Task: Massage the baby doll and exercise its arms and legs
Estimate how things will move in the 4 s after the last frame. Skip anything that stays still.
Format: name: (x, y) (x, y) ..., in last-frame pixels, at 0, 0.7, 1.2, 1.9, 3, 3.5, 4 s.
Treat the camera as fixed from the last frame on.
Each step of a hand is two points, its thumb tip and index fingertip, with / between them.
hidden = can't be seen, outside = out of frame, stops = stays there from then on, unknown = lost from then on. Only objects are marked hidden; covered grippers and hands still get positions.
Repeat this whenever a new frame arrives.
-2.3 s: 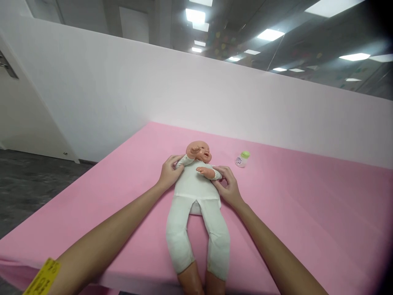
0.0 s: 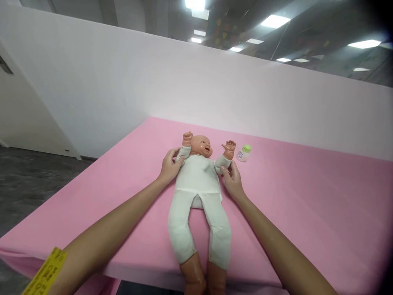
baby doll in white outfit: (198, 186) (198, 187) (198, 186) (197, 187) (198, 187) (200, 178) (197, 176)
left hand: (183, 157)/(184, 149) (184, 162)/(188, 155) (184, 157)/(182, 152) (184, 156)/(181, 148) (180, 154)/(176, 157) (178, 153)/(177, 154) (165, 209)/(187, 185)
right hand: (222, 166)/(222, 166) (220, 173)/(216, 167) (220, 169)/(220, 166) (223, 164)/(224, 160) (231, 163)/(232, 163) stops

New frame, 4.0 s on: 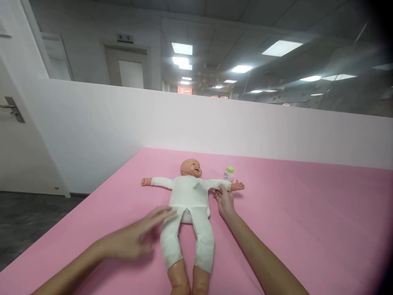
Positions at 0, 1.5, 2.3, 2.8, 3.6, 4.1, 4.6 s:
left hand: (154, 239)/(174, 211) (177, 206)/(185, 199) (176, 208)/(185, 200) (177, 209)/(184, 201) (177, 207)/(184, 199) (175, 208)/(184, 203) (174, 200)/(179, 190)
right hand: (218, 184)/(221, 184) (208, 188)/(209, 179) (207, 189)/(206, 182) (204, 193)/(202, 188) (203, 194)/(202, 190) (205, 192)/(203, 186) (205, 193)/(203, 187)

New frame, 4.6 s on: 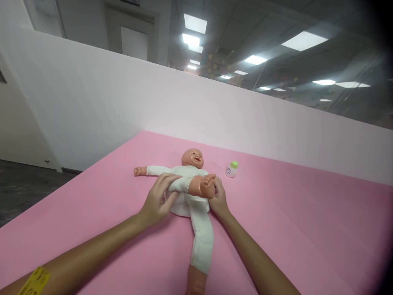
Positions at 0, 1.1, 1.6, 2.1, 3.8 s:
left hand: (175, 191)/(182, 180) (178, 211)/(188, 210) (177, 178)/(166, 188) (177, 178)/(170, 185) (177, 199)/(194, 194)

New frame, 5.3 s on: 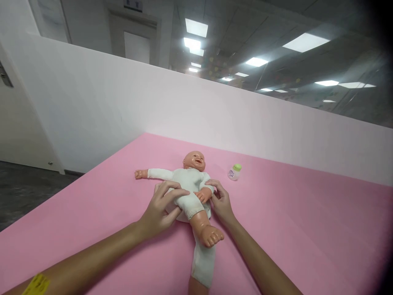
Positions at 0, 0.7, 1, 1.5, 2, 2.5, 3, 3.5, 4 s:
left hand: (176, 203)/(188, 196) (175, 203)/(188, 197) (172, 201)/(185, 194) (173, 198)/(184, 188) (173, 199)/(184, 189) (171, 201)/(180, 192) (166, 208)/(176, 203) (169, 221)/(186, 215) (167, 242)/(189, 225)
right hand: (208, 191)/(206, 186) (207, 191)/(204, 187) (207, 189)/(204, 183) (204, 192)/(203, 184) (204, 193)/(203, 184) (219, 181)/(217, 179) (226, 180)/(227, 180) (230, 182)/(230, 181) (232, 183)/(238, 179)

